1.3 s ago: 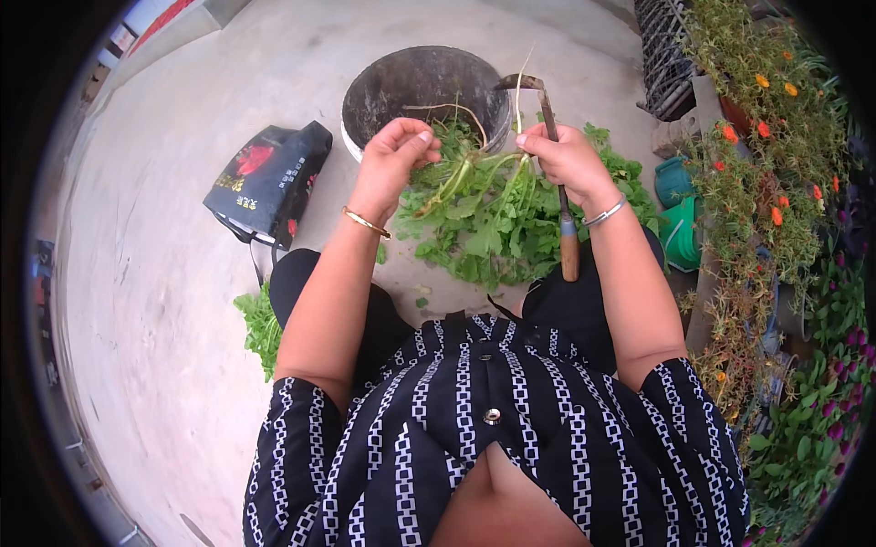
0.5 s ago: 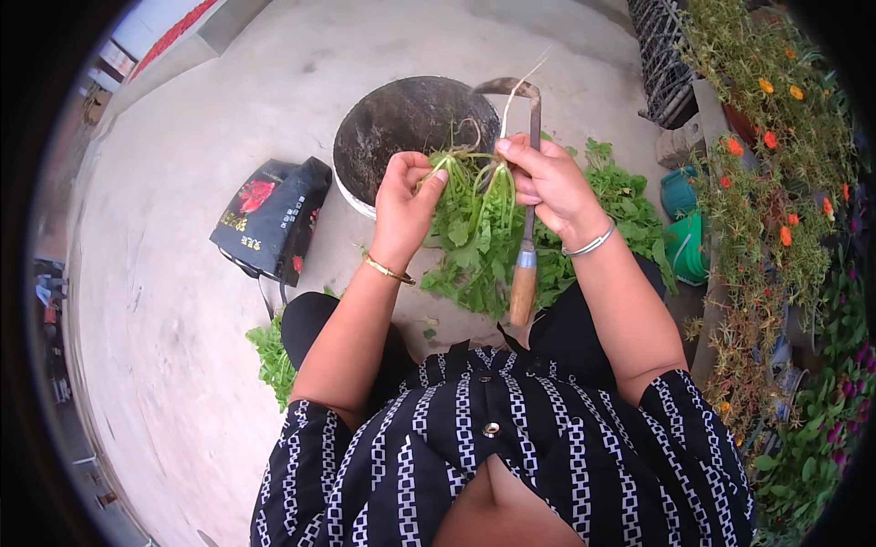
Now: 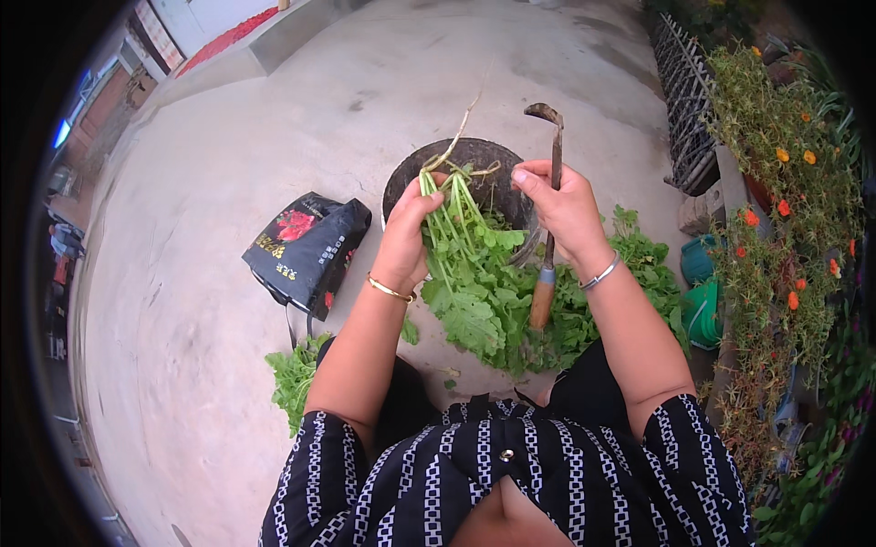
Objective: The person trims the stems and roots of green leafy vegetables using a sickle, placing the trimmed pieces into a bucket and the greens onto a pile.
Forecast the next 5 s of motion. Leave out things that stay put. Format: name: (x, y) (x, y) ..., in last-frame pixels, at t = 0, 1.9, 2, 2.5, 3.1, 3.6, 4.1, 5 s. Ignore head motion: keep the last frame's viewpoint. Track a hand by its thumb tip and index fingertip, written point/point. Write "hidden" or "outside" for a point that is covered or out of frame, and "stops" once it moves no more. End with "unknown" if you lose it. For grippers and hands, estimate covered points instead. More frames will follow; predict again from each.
sickle with wooden handle: (554, 198) (506, 163) (501, 151) (485, 224) (492, 184) (485, 186) (511, 174) (500, 177)
large bunch of leafy greens: (468, 260) (439, 237) (425, 244) (398, 282) (393, 292) (457, 257) (445, 265) (447, 271)
left hand: (438, 195)/(449, 178) (410, 182)/(405, 177) (397, 180)/(400, 179) (395, 186)/(410, 197) (400, 185)/(414, 183) (434, 191)/(437, 189) (426, 193)/(432, 191) (440, 197)/(446, 198)
right hand: (517, 173)/(514, 172) (479, 161)/(478, 157) (485, 166)/(495, 167) (483, 232)/(491, 222) (477, 192)/(490, 191) (452, 193)/(453, 192) (480, 175)/(484, 176) (476, 178)/(480, 171)

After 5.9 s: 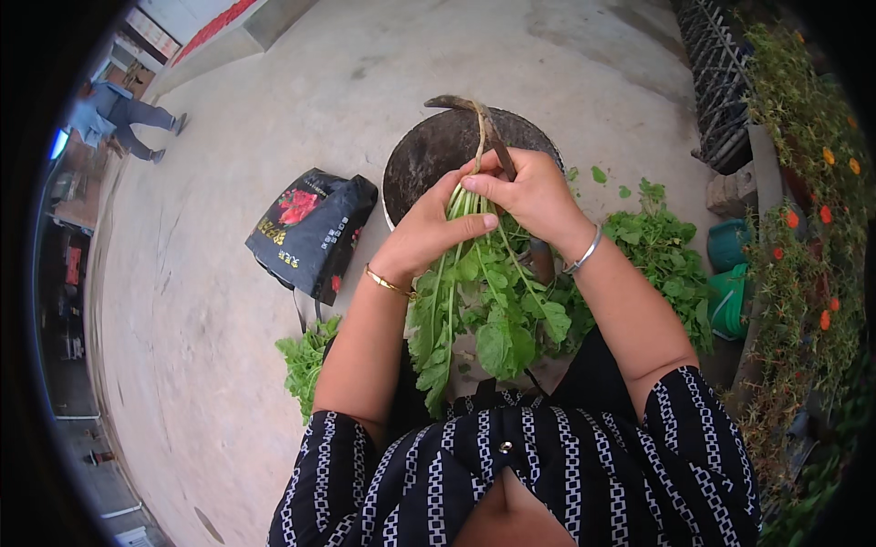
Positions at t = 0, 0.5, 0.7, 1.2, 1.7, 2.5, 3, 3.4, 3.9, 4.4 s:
sickle with wooden handle: (506, 167) (516, 209) (516, 209) (525, 179) (518, 173) (525, 194) (550, 175) (536, 165) (537, 180) (357, 209)
large bunch of leafy greens: (482, 280) (425, 296) (419, 300) (430, 290) (440, 274) (438, 268) (424, 248) (419, 249) (435, 241) (294, 320)
left hand: (485, 215)/(489, 175) (445, 190)/(464, 194) (448, 198)/(468, 202) (451, 187)/(469, 184) (474, 208)/(479, 214) (475, 219)/(466, 193) (411, 180)/(416, 168) (365, 162)/(374, 154) (388, 165)/(393, 159) (268, 247)/(258, 200)
right hand: (469, 181)/(469, 177) (511, 217)/(523, 206) (508, 224)/(520, 212) (506, 185)/(521, 196) (486, 185)/(489, 186) (490, 175)/(492, 187) (528, 135)/(525, 151) (504, 156)/(500, 161) (503, 167)/(496, 168) (308, 229)/(328, 212)

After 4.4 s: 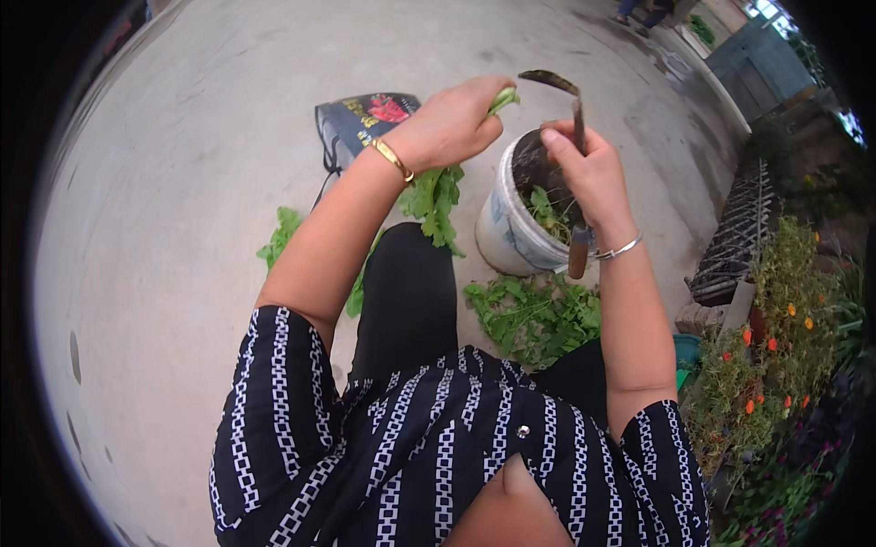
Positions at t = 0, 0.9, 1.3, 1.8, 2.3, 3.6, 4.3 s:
sickle with wooden handle: (579, 153) (555, 213) (576, 317) (528, 331) (618, 331) (613, 208) (629, 202)
leafy green plant with long stems: hidden hidden hidden hidden (603, 305) (548, 232) (549, 211)
left hand: (490, 117)/(505, 85) (498, 210)/(497, 200) (530, 319)/(527, 312) (522, 295)/(506, 297) (584, 290)/(584, 290) (594, 164)/(596, 173) (596, 175)/(596, 187)
right hand: (542, 135)/(543, 136) (555, 154)/(539, 152) (586, 291)/(578, 290) (536, 307)/(535, 313) (621, 313)/(616, 311) (611, 222)/(618, 210) (619, 187)/(608, 193)

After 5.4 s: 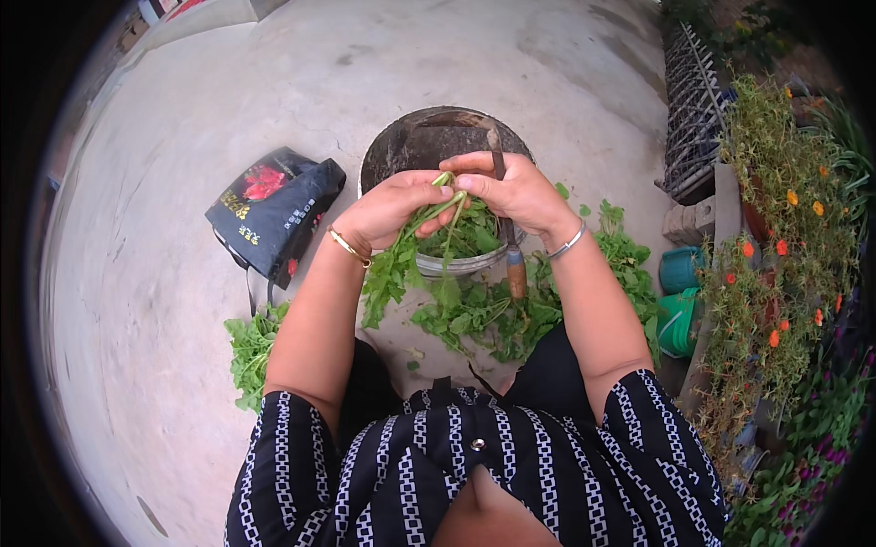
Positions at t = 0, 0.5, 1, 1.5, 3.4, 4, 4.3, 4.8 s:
sickle with wooden handle: (502, 185) (519, 163) (496, 173) (513, 130) (515, 330) (616, 210) (512, 190) (483, 194)
leafy green plant with long stems: (408, 249) (409, 245) (437, 255) (455, 211) hidden hidden hidden hidden
leafy green plant with lobed leaves: hidden hidden hidden hidden (463, 313) (490, 281) (398, 256) (396, 233)
left hand: (453, 187)/(465, 204) (442, 167)/(459, 173) (466, 197)/(478, 199) (469, 187)/(458, 129) (495, 314)/(493, 301) (529, 231)/(530, 237) (433, 190)/(442, 201) (426, 179)/(438, 194)
right hand: (460, 176)/(447, 168) (488, 152)/(483, 144) (461, 183)/(458, 175) (479, 142)/(489, 136) (504, 301)/(508, 304) (598, 158)/(587, 160) (507, 204)/(509, 199) (479, 209)/(493, 206)

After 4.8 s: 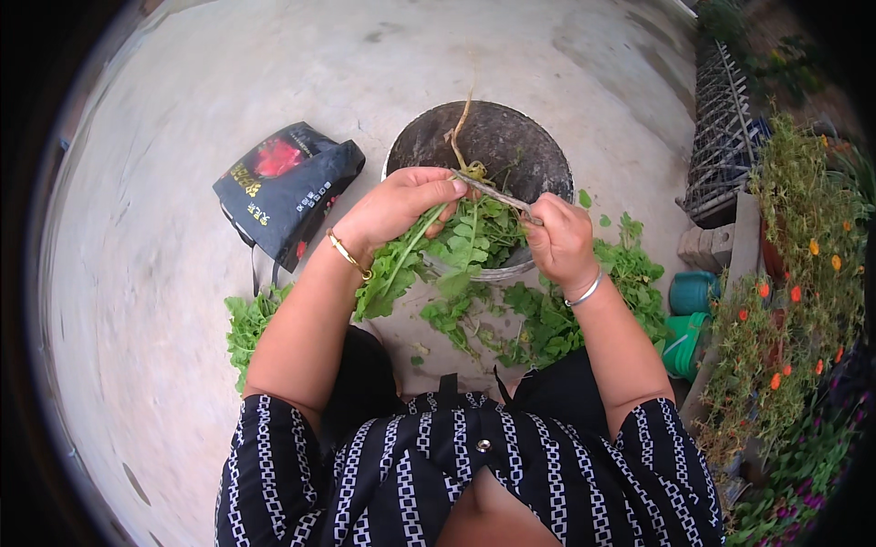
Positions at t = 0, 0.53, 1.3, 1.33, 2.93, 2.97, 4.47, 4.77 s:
sickle with wooden handle: (523, 208) (526, 201) (542, 182) (543, 180) (293, 257) (318, 268) (662, 216) (566, 215)
leafy green plant with lobed leaves: (424, 239) (440, 237) (448, 261) (451, 259) hidden hidden hidden hidden
small leafy green plant: hidden hidden hidden hidden hidden hidden (517, 285) (450, 228)
left hand: (464, 184)/(473, 201) (471, 179)/(481, 193) (490, 194)/(502, 212) (489, 190)/(503, 208) (259, 284)/(251, 265) (270, 278)/(264, 258) (538, 247)/(543, 251) (486, 172)/(493, 180)
right hand: (518, 223)/(532, 222) (515, 214)/(533, 217) (525, 184)/(525, 178) (530, 182)/(530, 177) (244, 253)/(247, 249) (258, 232)/(259, 228) (652, 185)/(628, 191) (538, 211)/(542, 215)

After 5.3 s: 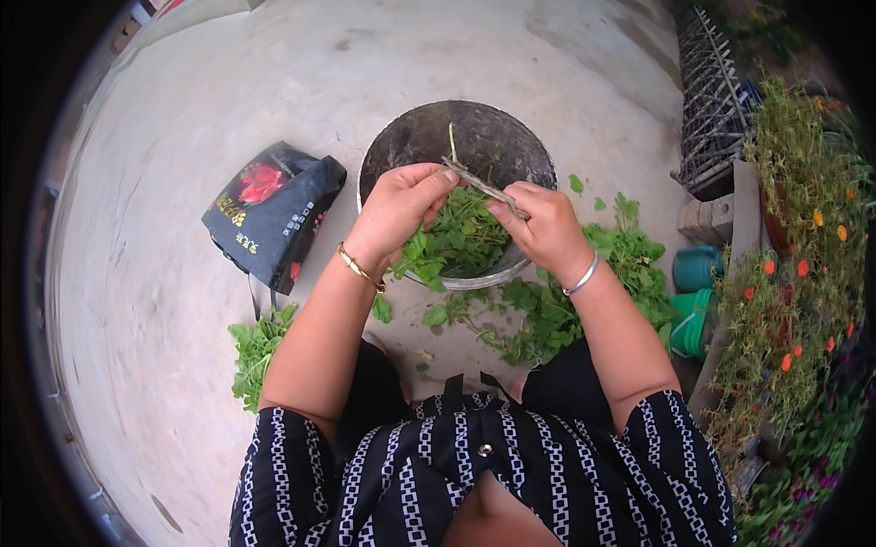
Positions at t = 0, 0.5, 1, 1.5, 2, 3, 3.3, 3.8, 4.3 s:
sickle with wooden handle: (506, 201) (516, 200) (538, 188) (558, 184) (543, 193) (329, 269) (665, 198) (665, 298) hidden
small leafy green plant: (430, 235) (434, 248) (452, 243) (468, 224) (477, 219) hidden hidden hidden hidden
large heap of untrimmed greens: (605, 280) (605, 280) (605, 280) (605, 280) (605, 280) (605, 280) (605, 280) (607, 308) (593, 298)
left hand: (453, 177)/(458, 195) (460, 183)/(462, 200) (475, 194)/(483, 202) (464, 197)/(471, 188) (485, 207)/(482, 168) (261, 311)/(248, 279) (574, 298)/(576, 273) (608, 320)/(618, 287) (591, 334)/(618, 301)
right hand: (488, 213)/(510, 213) (508, 201)/(521, 202) (502, 193)/(501, 187) (514, 177)/(513, 175) (500, 180)/(504, 177) (272, 271)/(280, 260) (641, 204)/(643, 205) (660, 307)/(659, 308) (622, 324)/(625, 309)

